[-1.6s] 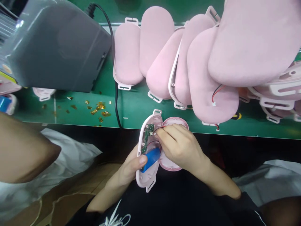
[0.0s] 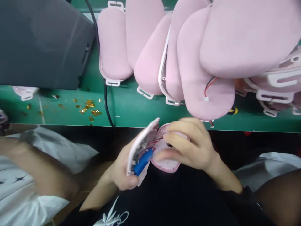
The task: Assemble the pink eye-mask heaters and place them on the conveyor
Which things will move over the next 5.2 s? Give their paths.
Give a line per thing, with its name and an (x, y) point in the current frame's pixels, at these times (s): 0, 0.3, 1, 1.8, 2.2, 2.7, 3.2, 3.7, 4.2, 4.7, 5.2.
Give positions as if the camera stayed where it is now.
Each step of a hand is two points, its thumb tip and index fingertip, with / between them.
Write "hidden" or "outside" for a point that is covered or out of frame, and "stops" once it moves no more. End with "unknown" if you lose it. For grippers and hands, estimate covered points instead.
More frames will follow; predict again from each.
pale pink plastic shell with circuit board and blue battery: (142, 153) (147, 153) (157, 148) (147, 152) (156, 151) (155, 154) (147, 174) (140, 164) (170, 133) (177, 144) (181, 162)
pink padded heater cover with wires: (167, 149) (167, 158) (165, 151) (171, 154) (171, 157) (164, 160) (154, 191) (146, 179) (171, 144) (177, 155) (181, 173)
left hand: (134, 188)/(156, 143) (145, 200)/(168, 132) (166, 180)/(157, 127) (148, 186)/(156, 128) (161, 193)/(160, 129) (165, 191)/(166, 134) outside/(180, 160) (119, 185)/(109, 162) (164, 138)/(168, 128) (161, 148)/(165, 138) (175, 169)/(184, 160)
right hand: (157, 153)/(161, 140) (163, 194)/(174, 122) (155, 170)/(163, 125) (172, 164)/(173, 124) (160, 185)/(165, 123) (166, 178)/(168, 119) (173, 183)/(151, 163) (178, 183)/(173, 148) (181, 145)/(180, 132) (182, 161)/(193, 143) (186, 180)/(185, 151)

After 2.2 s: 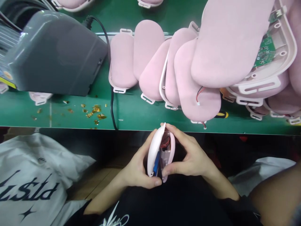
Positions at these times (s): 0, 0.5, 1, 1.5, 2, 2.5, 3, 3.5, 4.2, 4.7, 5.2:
pale pink plastic shell with circuit board and blue battery: (156, 151) (155, 154) (148, 167) (143, 154) (168, 132) (175, 141) (178, 154) (167, 149) (179, 134) (177, 134) (182, 133)
pink padded heater cover with wires: (169, 154) (163, 158) (154, 182) (148, 167) (170, 142) (174, 151) (177, 163) (168, 166) (179, 142) (180, 141) (182, 140)
left hand: (160, 188)/(160, 131) (164, 187)/(165, 136) (131, 223)/(177, 158) (126, 171)/(120, 151) (163, 137)/(167, 129) (160, 145)/(164, 136) (172, 162)/(179, 152) (135, 166)/(134, 153) (176, 138)/(179, 135) (187, 143)/(191, 142) (178, 141)/(177, 128)
right hand: (159, 180)/(164, 123) (164, 172)/(167, 121) (170, 169)/(152, 157) (174, 173)/(170, 142) (178, 144)/(176, 131) (179, 157)/(187, 138) (182, 170)/(180, 144) (188, 154)/(193, 143) (182, 145)/(185, 135) (194, 151)/(197, 135) (197, 144)/(197, 129)

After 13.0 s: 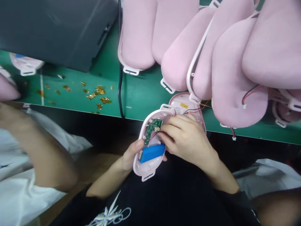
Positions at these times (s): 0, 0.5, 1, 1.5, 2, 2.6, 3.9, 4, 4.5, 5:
pale pink plastic shell with circuit board and blue battery: hidden (150, 143) (153, 142) (153, 139) (150, 134) (150, 137) (156, 138) (156, 138) (155, 141) (157, 137)
pink padded heater cover with wires: (187, 113) (187, 113) (187, 113) (187, 113) (186, 119) (186, 122) (187, 121) (187, 121) (188, 126) (189, 127)
right hand: (159, 131)/(162, 134) (159, 129)/(163, 130) (169, 135)/(172, 133) (186, 135)/(176, 131) (193, 121)/(193, 108) (194, 113)/(195, 114) (163, 126)/(161, 123) (164, 127)/(161, 124) (166, 123)/(163, 123) (183, 131)/(175, 127)

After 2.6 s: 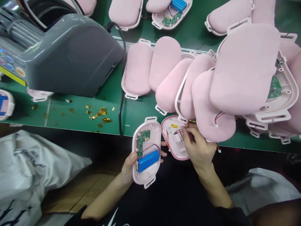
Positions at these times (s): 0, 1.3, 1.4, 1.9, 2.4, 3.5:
pale pink plastic shell with circuit board and blue battery: (146, 153) (151, 153) (152, 153) (151, 155) (152, 152) (151, 152)
left hand: (136, 152)/(157, 136) (146, 155)/(158, 138) (149, 156)/(158, 137) (153, 159)/(160, 147) (146, 152)/(159, 144) (147, 150)/(160, 134)
right hand: (184, 128)/(184, 130) (158, 141)/(156, 139) (158, 142)/(156, 139) (160, 138)/(158, 139) (175, 145)/(167, 142) (159, 137)/(154, 133)

